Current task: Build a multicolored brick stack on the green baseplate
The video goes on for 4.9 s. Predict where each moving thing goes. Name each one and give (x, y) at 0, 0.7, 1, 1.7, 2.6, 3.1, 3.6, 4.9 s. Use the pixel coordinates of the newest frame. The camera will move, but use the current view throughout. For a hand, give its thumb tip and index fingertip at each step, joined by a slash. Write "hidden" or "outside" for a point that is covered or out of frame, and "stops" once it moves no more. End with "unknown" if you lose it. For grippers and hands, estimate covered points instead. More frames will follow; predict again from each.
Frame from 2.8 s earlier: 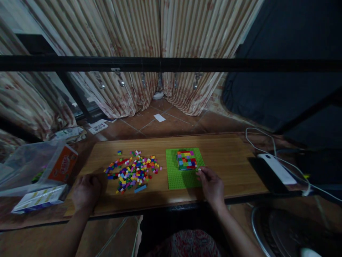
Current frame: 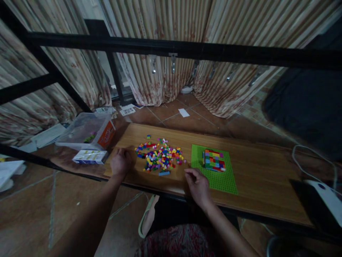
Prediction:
small red brick: hidden (175, 168) (196, 180) (221, 168) stops
right hand: (187, 174)/(184, 172) (177, 172)/(173, 171) (195, 182)/(194, 181) (221, 169)/(220, 170) (222, 168)/(224, 168) (222, 170)/(218, 167) (214, 178)/(211, 176) (222, 168)/(218, 166)

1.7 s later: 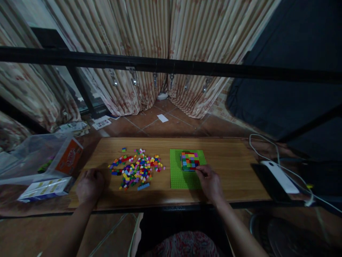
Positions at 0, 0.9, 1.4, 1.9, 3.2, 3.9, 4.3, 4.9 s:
right hand: (196, 170)/(196, 170) (197, 169)/(199, 168) (197, 170)/(195, 168) (192, 180)/(190, 178) (197, 168)/(194, 167) (196, 168)/(198, 164) (196, 168)/(200, 165) (197, 170)/(201, 164)

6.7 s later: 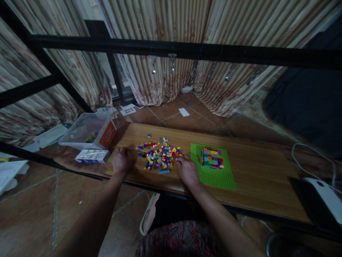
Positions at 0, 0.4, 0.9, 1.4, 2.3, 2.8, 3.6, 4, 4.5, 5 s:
small magenta brick: (177, 158) (186, 173) (220, 167) (218, 164) (218, 163) (220, 164) hidden hidden hidden hidden
right hand: (179, 162)/(176, 163) (187, 174)/(184, 174) (223, 169)/(220, 168) (220, 166)/(217, 164) (218, 164)/(217, 164) (219, 164)/(219, 164) (179, 182)/(175, 178) (171, 171)/(168, 168) (173, 166)/(170, 164) (159, 168)/(157, 165)

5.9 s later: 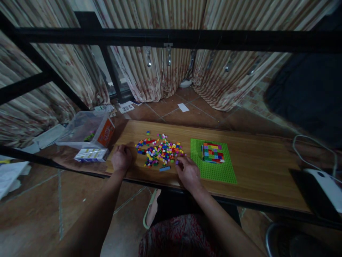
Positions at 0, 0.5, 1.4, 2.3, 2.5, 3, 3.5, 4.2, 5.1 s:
green brick: hidden (169, 163) (204, 169) (174, 169) stops
small pink brick: (185, 155) (185, 155) (185, 155) (184, 153) (184, 158) (213, 159) (216, 158) (217, 157) hidden
right hand: (178, 164)/(176, 160) (171, 161)/(169, 163) (206, 171)/(203, 169) (185, 155)/(182, 155) (186, 158)/(182, 159) (215, 160)/(213, 160) (216, 158)/(216, 157) (213, 157)/(220, 155) (191, 160)/(188, 159)

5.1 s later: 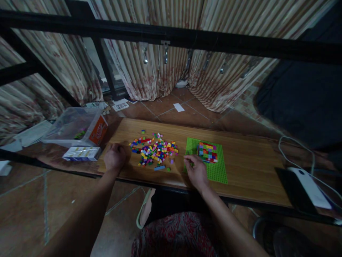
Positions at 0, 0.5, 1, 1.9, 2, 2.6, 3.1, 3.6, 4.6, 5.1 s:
small pink brick: (177, 154) (171, 154) (174, 155) (202, 164) (209, 163) (209, 157) (210, 156) (211, 157) hidden hidden
right hand: (186, 160)/(183, 159) (173, 155)/(169, 156) (174, 157)/(171, 157) (205, 163)/(204, 161) (211, 163)/(209, 162) (209, 158)/(207, 157) (209, 157)/(211, 156) (208, 157)/(210, 158) (180, 161)/(177, 158) (180, 160)/(176, 161)

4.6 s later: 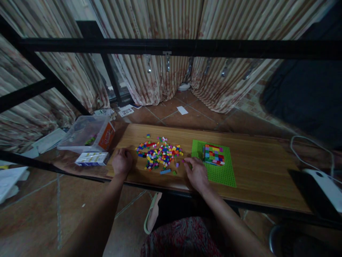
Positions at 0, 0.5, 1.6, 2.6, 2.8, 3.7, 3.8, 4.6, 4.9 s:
small red brick: (184, 161) (183, 163) (212, 156) (213, 159) (213, 158) hidden hidden hidden hidden
small orange-red brick: hidden hidden hidden hidden hidden (180, 159) (181, 159) (202, 162) (211, 159)
right hand: (186, 164)/(183, 161) (185, 163)/(182, 164) (213, 159)/(210, 156) (214, 163)/(209, 161) (214, 164)/(210, 159) (182, 160)/(179, 162) (183, 161)/(180, 161) (203, 164)/(199, 162) (213, 161)/(209, 160)

